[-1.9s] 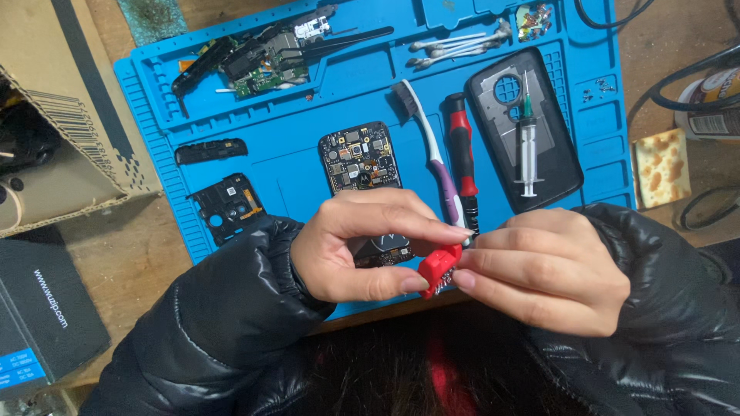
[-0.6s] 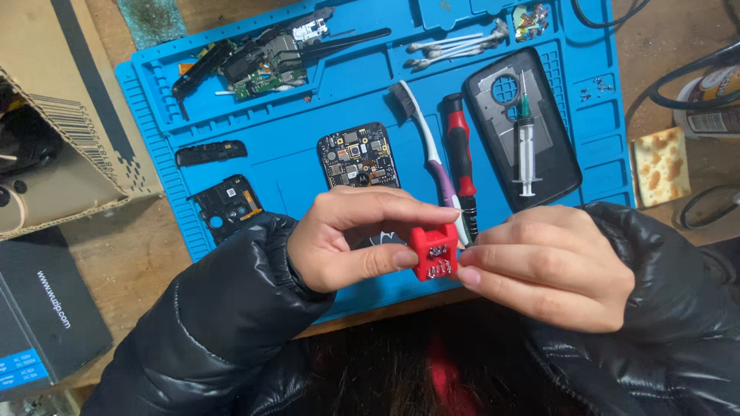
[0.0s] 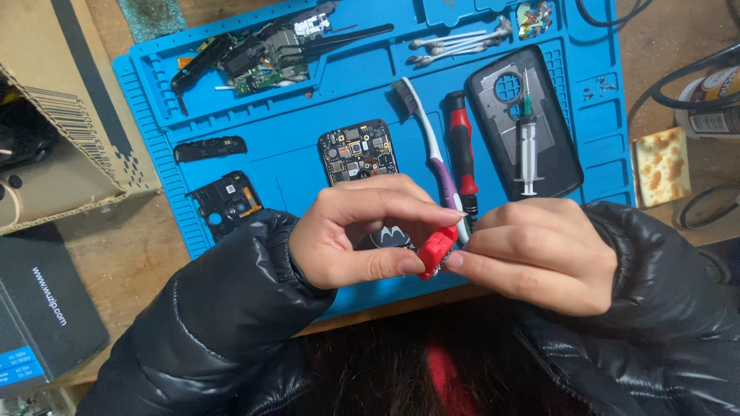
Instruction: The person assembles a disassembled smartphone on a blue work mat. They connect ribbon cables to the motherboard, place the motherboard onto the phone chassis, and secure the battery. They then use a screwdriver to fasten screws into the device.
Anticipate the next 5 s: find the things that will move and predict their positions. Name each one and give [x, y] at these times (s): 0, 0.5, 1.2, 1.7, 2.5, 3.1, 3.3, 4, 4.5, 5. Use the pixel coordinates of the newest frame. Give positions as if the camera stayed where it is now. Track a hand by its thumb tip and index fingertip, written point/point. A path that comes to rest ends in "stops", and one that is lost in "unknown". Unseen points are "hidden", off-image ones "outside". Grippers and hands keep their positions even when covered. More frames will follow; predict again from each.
red magnetizer block holding screws: [437, 251] [440, 237] [441, 237] [441, 238] [434, 235] [384, 138] [346, 88] [342, 71] stops
left hand: [423, 265]/[449, 215] [424, 251]/[449, 204] [423, 246]/[450, 203] [422, 245]/[452, 203] [417, 238]/[452, 204] [359, 142]/[387, 87] [355, 110]/[352, 50] [347, 103]/[333, 38] [421, 254]/[418, 240] [377, 220]/[386, 229]
right hand: [485, 274]/[448, 254] [452, 260]/[451, 242] [445, 263]/[448, 244] [443, 261]/[451, 246] [457, 248]/[465, 256] [465, 227]/[481, 227] [482, 221]/[493, 229] [476, 193]/[483, 210] [395, 221]/[413, 188] [453, 153]/[443, 123]

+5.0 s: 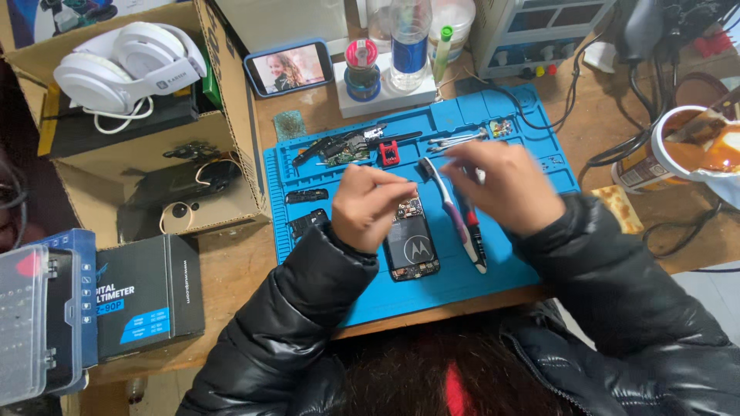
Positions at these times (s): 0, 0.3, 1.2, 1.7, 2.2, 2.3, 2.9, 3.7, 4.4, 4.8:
red and black screwdriver: [472, 220] [471, 219] [541, 193] [539, 198] [533, 198] [526, 196] [514, 200] [472, 200] [463, 199] [449, 200]
left hand: [412, 185]/[417, 189] [413, 190]/[406, 186] [411, 193]/[412, 183] [411, 193]/[394, 165] [406, 193]/[392, 170] [407, 192]/[393, 173] [398, 198]/[392, 166] [398, 197]/[394, 170] [400, 177]/[397, 160] [453, 172]/[440, 139]
right hand: [452, 170]/[445, 154] [465, 192]/[462, 152] [539, 148]/[550, 128] [528, 149]/[543, 136] [496, 161]/[518, 131] [492, 159]/[508, 134] [474, 178]/[484, 144] [442, 193]/[447, 157] [435, 191]/[440, 163] [425, 190]/[424, 160]

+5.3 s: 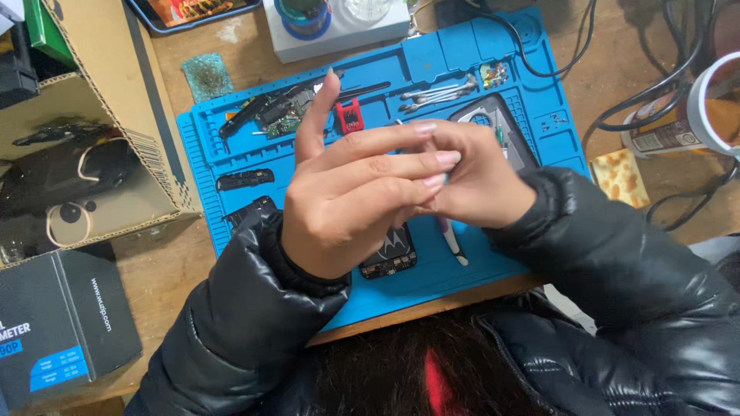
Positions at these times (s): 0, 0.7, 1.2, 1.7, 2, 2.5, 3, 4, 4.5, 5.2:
red and black screwdriver: [415, 175] [405, 164] [402, 170] [401, 184] [407, 183] [404, 182] [401, 180] [357, 166] [442, 227] [671, 275]
left hand: [421, 194]/[444, 185] [393, 167]/[407, 153] [399, 160]/[412, 157] [396, 172]/[409, 171] [413, 186]/[413, 176] [401, 181]/[413, 182] [395, 160]/[404, 175] [325, 143]/[323, 139] [418, 235]/[433, 240] [527, 140]/[508, 140]
right hand: [393, 198]/[417, 175] [395, 197]/[398, 163] [372, 197]/[422, 144] [400, 208]/[396, 131] [403, 216]/[414, 157] [413, 217]/[386, 168] [405, 191]/[388, 164] [428, 190]/[433, 164] [434, 232]/[442, 190] [636, 248]/[640, 248]

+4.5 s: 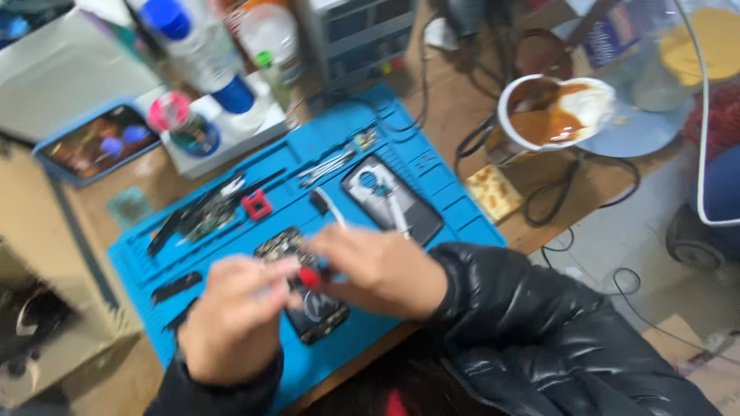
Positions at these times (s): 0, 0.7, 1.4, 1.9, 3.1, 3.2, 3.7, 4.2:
red and black screwdriver: [310, 277] [502, 258] [501, 213] [498, 207] [500, 209] [499, 213] [439, 267] [294, 278]
left hand: [295, 290]/[287, 292] [381, 184]/[368, 188] [412, 165]/[409, 164] [413, 172]/[410, 165] [383, 129]/[385, 139] [369, 133]/[368, 147] [250, 265]/[261, 274] [225, 268]/[232, 273]
right hand: [313, 282]/[303, 248] [470, 245]/[478, 244] [488, 213]/[502, 216] [482, 211]/[493, 207] [477, 204]/[488, 208] [475, 207]/[483, 211] [413, 258]/[428, 260] [283, 288]/[269, 278]

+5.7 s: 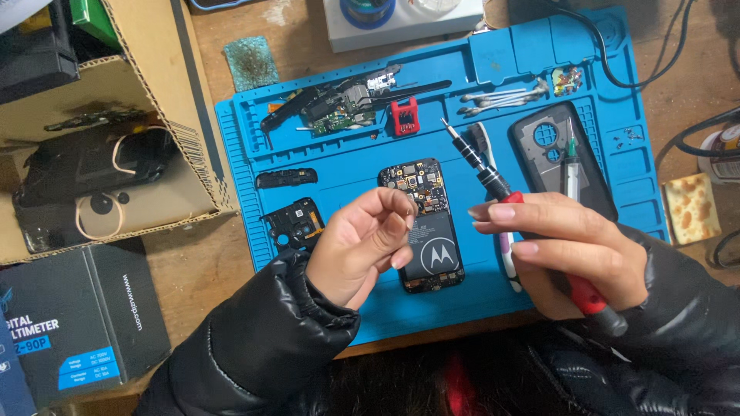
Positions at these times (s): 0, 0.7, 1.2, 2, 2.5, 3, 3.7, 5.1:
red and black screwdriver: [532, 229] [529, 230] [521, 231] [526, 267] [669, 268] [595, 260] [564, 234] [521, 225]
tiny screw: [409, 221] [422, 214] [430, 212] hidden hidden hidden hidden hidden
left hand: [402, 218]/[412, 215] [399, 224]/[414, 216] [401, 225]/[420, 216] [400, 213]/[401, 221] [374, 162]/[377, 171] [406, 191]/[408, 177] [439, 200]/[438, 190] [368, 200]/[363, 205]
right hand: [519, 258]/[521, 255] [519, 261]/[520, 253] [505, 261]/[502, 252] [610, 313]/[579, 299] [669, 284]/[666, 271] [586, 271]/[586, 256] [614, 255]/[586, 242] [653, 160]/[642, 140]

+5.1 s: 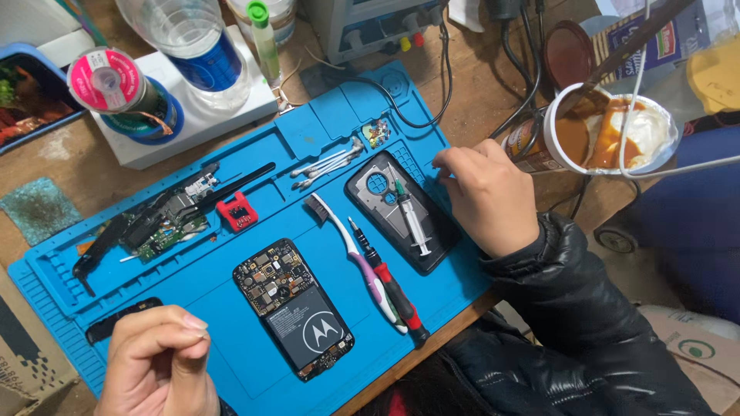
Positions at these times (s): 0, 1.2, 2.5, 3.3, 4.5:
left hand: [196, 326]/[195, 330] [220, 323]/[217, 323] [286, 333]/[312, 323] [295, 340]/[320, 343] [298, 341]/[309, 346]
right hand: [458, 179]/[442, 167] [466, 178]/[452, 178] [301, 317]/[320, 300] [296, 332]/[323, 310] [296, 329]/[319, 309]

